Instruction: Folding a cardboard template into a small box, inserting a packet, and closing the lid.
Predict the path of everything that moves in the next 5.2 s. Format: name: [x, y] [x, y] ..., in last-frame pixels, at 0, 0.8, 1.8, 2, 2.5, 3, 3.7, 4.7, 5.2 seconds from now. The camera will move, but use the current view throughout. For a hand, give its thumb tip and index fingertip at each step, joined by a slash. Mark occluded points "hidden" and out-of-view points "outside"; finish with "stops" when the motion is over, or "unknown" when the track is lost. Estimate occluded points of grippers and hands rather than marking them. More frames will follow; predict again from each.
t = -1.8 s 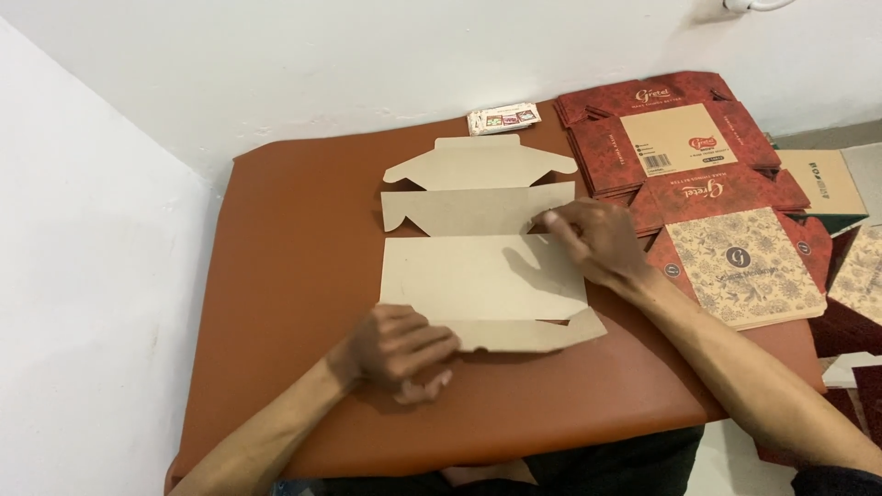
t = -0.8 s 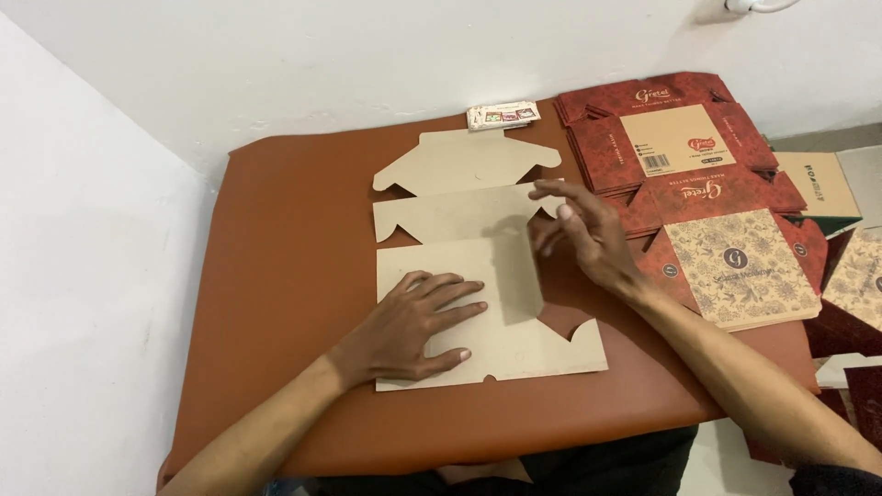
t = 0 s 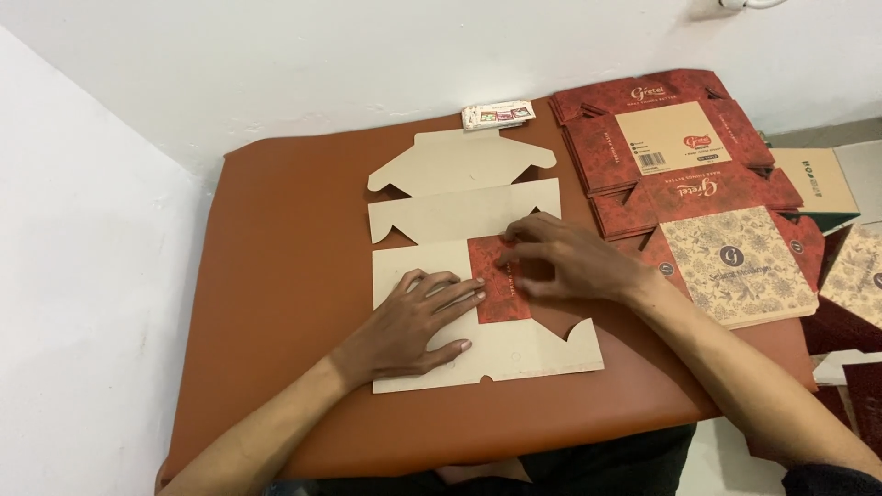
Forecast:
red and tan cardboard box (folding template): [473, 255] [469, 251] [471, 256] [472, 258] [473, 257] [451, 274] [452, 280] [457, 266] [458, 271]
left hand: [467, 342]/[482, 300] [408, 254]/[399, 230] [418, 261]/[419, 250] [418, 266]/[413, 264] [428, 327]/[411, 308] [392, 329]/[421, 249] [363, 274]/[373, 252] [357, 237]/[361, 224] [359, 236]/[361, 218]
right hand: [519, 283]/[507, 261] [493, 280]/[491, 262] [497, 275]/[467, 271] [495, 275]/[466, 271] [495, 276]/[468, 269] [525, 211]/[527, 174] [534, 208]/[539, 181] [559, 196]/[549, 185] [566, 183]/[565, 181]

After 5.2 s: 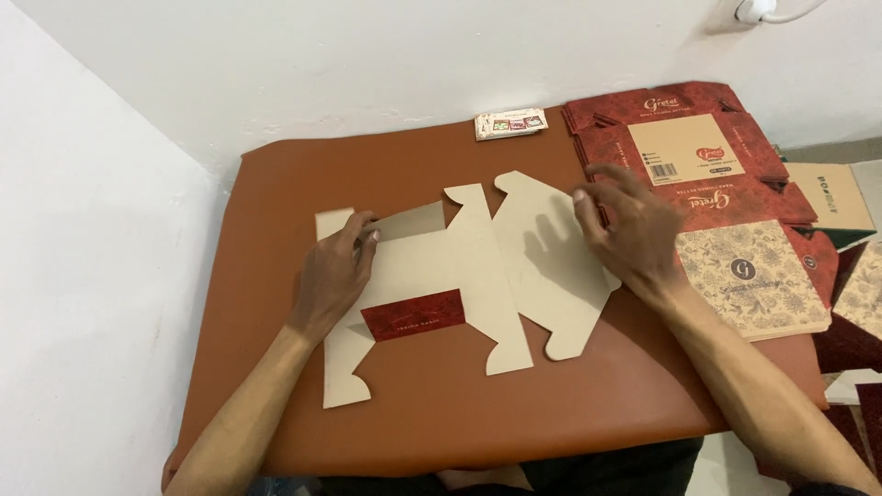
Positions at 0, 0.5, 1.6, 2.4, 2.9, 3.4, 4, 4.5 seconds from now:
red and tan cardboard box (folding template): [469, 276] [472, 263] [546, 220] [562, 216] [572, 220] [577, 216] [561, 210] [534, 210]
left hand: [372, 238]/[374, 220] [364, 231]/[369, 218] [400, 310]/[439, 276] [411, 285]/[440, 256] [428, 295]/[446, 255] [435, 271]/[442, 259] [459, 246]/[457, 237] [460, 255]/[459, 243]
right hand: [578, 192]/[577, 190] [533, 214]/[550, 165] [523, 311]/[498, 263] [527, 242]/[515, 230] [530, 237]/[518, 227] [533, 240]/[520, 228] [520, 240]/[507, 231] [503, 261]/[497, 247]

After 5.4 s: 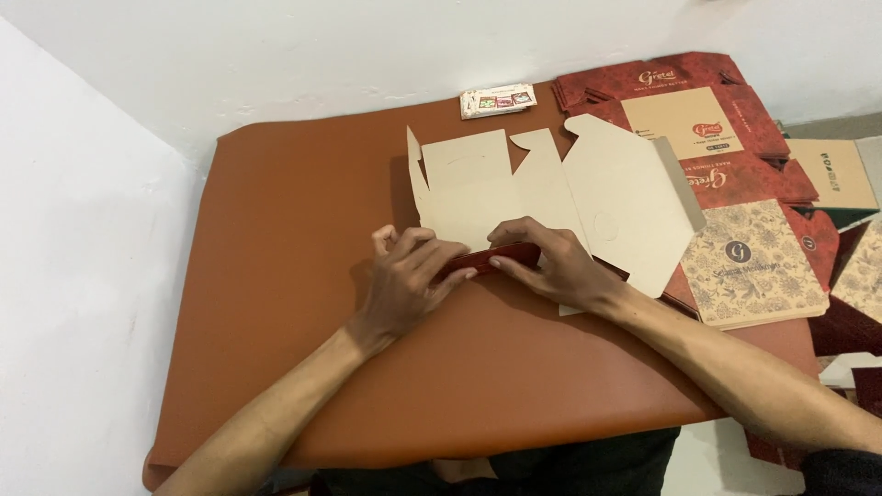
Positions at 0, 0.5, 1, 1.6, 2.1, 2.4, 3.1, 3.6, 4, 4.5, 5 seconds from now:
red and tan cardboard box (folding template): [526, 207] [512, 202] [493, 182] [503, 197] [499, 198] [491, 197] [477, 204] [452, 220] [452, 201] [458, 222] [433, 213]
left hand: [471, 260]/[464, 252] [441, 246]/[440, 234] [434, 243]/[433, 236] [455, 263]/[455, 240] [456, 264]/[457, 238] [457, 267]/[458, 241] [461, 279]/[461, 252] [395, 291]/[422, 248] [368, 255]/[405, 234] [389, 262]/[418, 247] [423, 266]/[420, 251]
right hand: [499, 259]/[494, 237] [530, 290]/[536, 250] [563, 264]/[545, 245] [517, 247]/[506, 234] [503, 257]/[489, 237] [498, 262]/[502, 253] [496, 282]/[488, 262] [503, 271]/[520, 242] [541, 199]/[525, 175] [479, 290]/[481, 265] [480, 306]/[482, 282]

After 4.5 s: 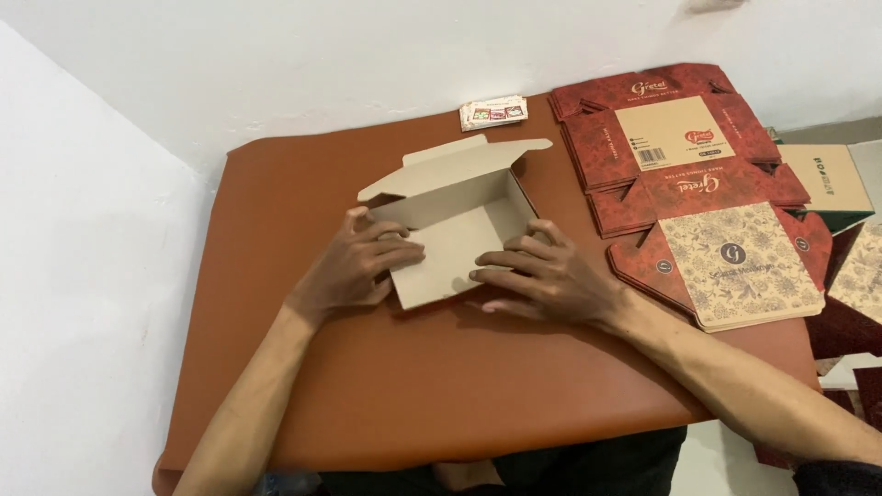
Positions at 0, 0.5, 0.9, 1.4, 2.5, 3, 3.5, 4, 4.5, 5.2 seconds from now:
red and tan cardboard box (folding template): [455, 231] [430, 223] [444, 218] [450, 218] [447, 209] [446, 215] [447, 218] [458, 218] [463, 218] [461, 275]
left hand: [388, 272]/[416, 256] [422, 275]/[418, 260] [440, 277]/[441, 243] [453, 282]/[447, 246] [436, 260]/[429, 256] [442, 261]/[447, 252] [446, 266]/[450, 259] [447, 273]/[443, 272] [451, 282]/[454, 282] [411, 288]/[422, 287]
right hand: [476, 298]/[478, 273] [477, 313]/[479, 289] [485, 269]/[504, 272] [482, 272]/[488, 269] [487, 255]/[492, 246] [483, 267]/[475, 253] [480, 273]/[476, 265] [472, 280]/[469, 278] [473, 300]/[470, 282] [583, 172]/[553, 157]

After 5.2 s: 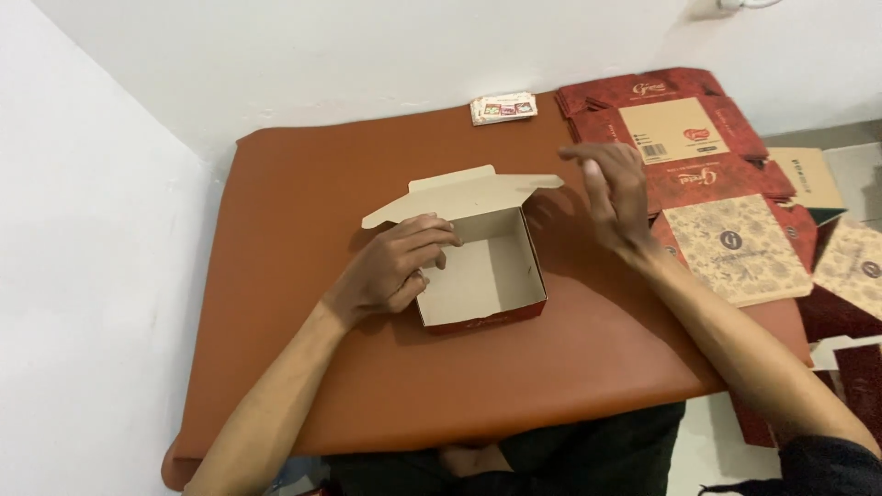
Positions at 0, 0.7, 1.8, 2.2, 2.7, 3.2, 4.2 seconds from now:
red and tan cardboard box (folding template): [473, 259] [467, 265] [469, 245] [464, 238] [466, 239] [467, 207] [465, 218]
small white printed packet: [504, 107] [504, 107] [463, 200] [470, 269] stops
left hand: [425, 270]/[435, 270] [439, 284]/[452, 274] [428, 257]/[432, 237] [368, 198]/[356, 182] [367, 196]/[365, 185] [385, 196]/[381, 171] [412, 228]/[411, 189]
right hand: [589, 162]/[559, 149] [537, 118]/[524, 90] [508, 197]/[504, 199] [535, 182]/[518, 166] [545, 177]/[533, 166] [540, 183]/[551, 162] [525, 207]/[525, 168]

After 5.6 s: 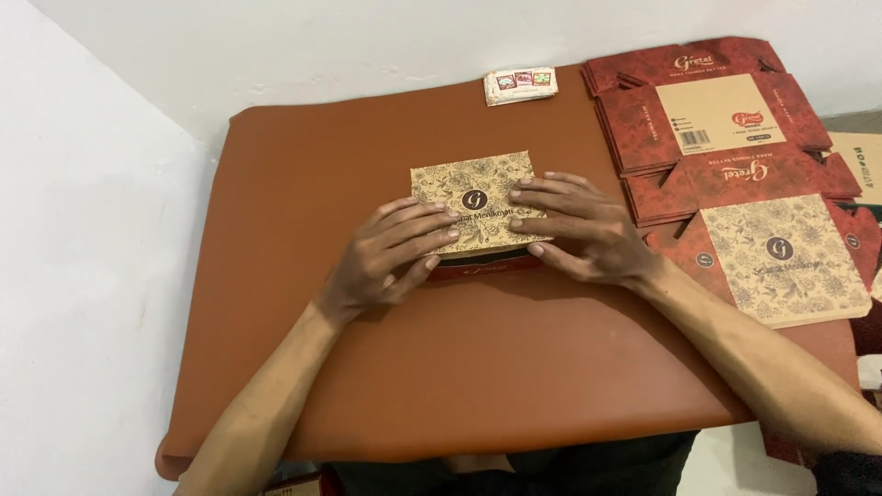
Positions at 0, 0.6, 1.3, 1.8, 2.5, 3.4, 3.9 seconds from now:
red and tan cardboard box (folding template): [477, 214] [477, 214] [477, 213] [494, 183] [476, 172] stops
left hand: [438, 259]/[456, 238] [441, 266]/[459, 245] [435, 277]/[460, 243] [428, 218]/[431, 183] [431, 218]/[445, 199] [446, 225]/[456, 208] [436, 228]/[451, 211]
right hand: [529, 245]/[512, 228] [532, 252]/[512, 235] [536, 248]/[514, 233] [552, 202]/[544, 195] [513, 226]/[522, 219] [500, 225]/[529, 225] [548, 191]/[537, 173]

